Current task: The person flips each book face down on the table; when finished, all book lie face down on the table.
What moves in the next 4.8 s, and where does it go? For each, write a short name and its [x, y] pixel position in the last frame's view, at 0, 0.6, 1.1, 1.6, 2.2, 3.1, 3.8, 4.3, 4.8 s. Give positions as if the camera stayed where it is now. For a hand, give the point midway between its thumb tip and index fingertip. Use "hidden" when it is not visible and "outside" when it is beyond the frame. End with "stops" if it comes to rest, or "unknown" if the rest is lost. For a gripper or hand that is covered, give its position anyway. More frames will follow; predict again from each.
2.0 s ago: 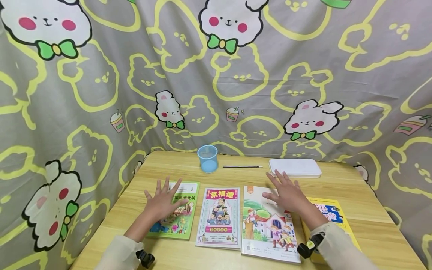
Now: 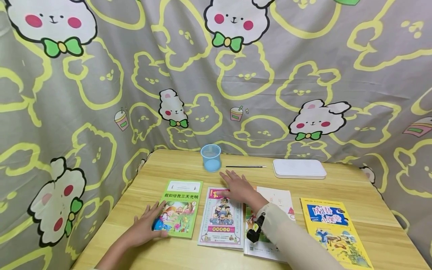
green book: [179, 208] [179, 208] [179, 208] [179, 208] [178, 207] [177, 205] [179, 203] [181, 202] [183, 201]
left hand: [166, 219] [162, 223] [161, 224] [162, 223] [161, 223] [160, 215] [163, 209] [167, 207] [171, 207]

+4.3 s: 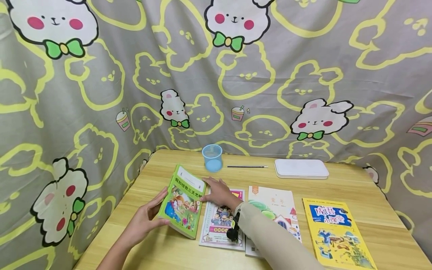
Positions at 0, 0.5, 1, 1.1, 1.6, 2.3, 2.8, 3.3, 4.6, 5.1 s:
green book: [182, 202] [184, 201] [186, 200] [187, 200] [190, 198] [186, 199] [178, 198] [183, 199] [181, 205] [181, 207]
left hand: [168, 207] [172, 208] [177, 208] [178, 207] [182, 208] [179, 208] [173, 210] [183, 211] [192, 222] [192, 225]
right hand: [200, 190] [199, 188] [194, 179] [192, 176] [189, 166] [185, 166] [181, 167] [188, 169] [200, 184] [200, 187]

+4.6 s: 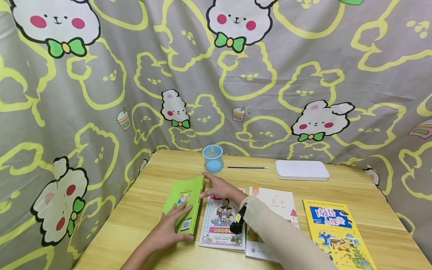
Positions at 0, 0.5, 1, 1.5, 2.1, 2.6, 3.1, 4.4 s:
right hand: [200, 184] [200, 188] [203, 190] [204, 191] [205, 191] [214, 194] [228, 197] [239, 196]

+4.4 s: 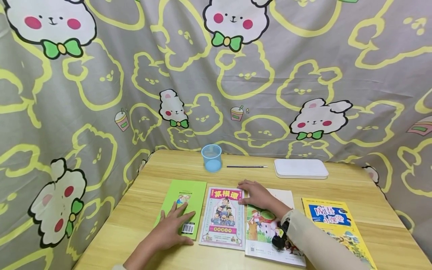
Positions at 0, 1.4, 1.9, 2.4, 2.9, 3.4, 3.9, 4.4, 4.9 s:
pale book with pink title banner: [223, 216] [225, 214] [225, 214] [225, 213] [227, 212] [228, 210] [230, 210] [227, 207] [227, 206]
left hand: [195, 229] [208, 233] [207, 232] [208, 225] [211, 221] [214, 214] stops

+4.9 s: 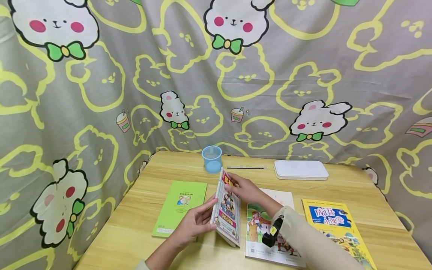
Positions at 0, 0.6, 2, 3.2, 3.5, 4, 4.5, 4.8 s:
pale book with pink title banner: [227, 207] [222, 205] [218, 203] [225, 209] [224, 211] stops
left hand: [217, 214] [216, 214] [224, 214] [229, 229] [229, 230] [227, 235] unknown
right hand: [226, 179] [220, 172] [226, 177] [238, 185] [240, 188] [241, 194] [240, 197] [240, 198]

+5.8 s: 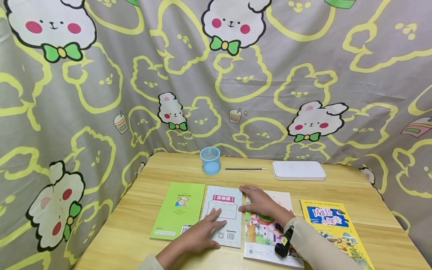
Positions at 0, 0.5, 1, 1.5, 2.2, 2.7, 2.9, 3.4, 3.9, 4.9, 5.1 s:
right hand: [239, 199] [246, 197] [268, 197] [282, 198] stops

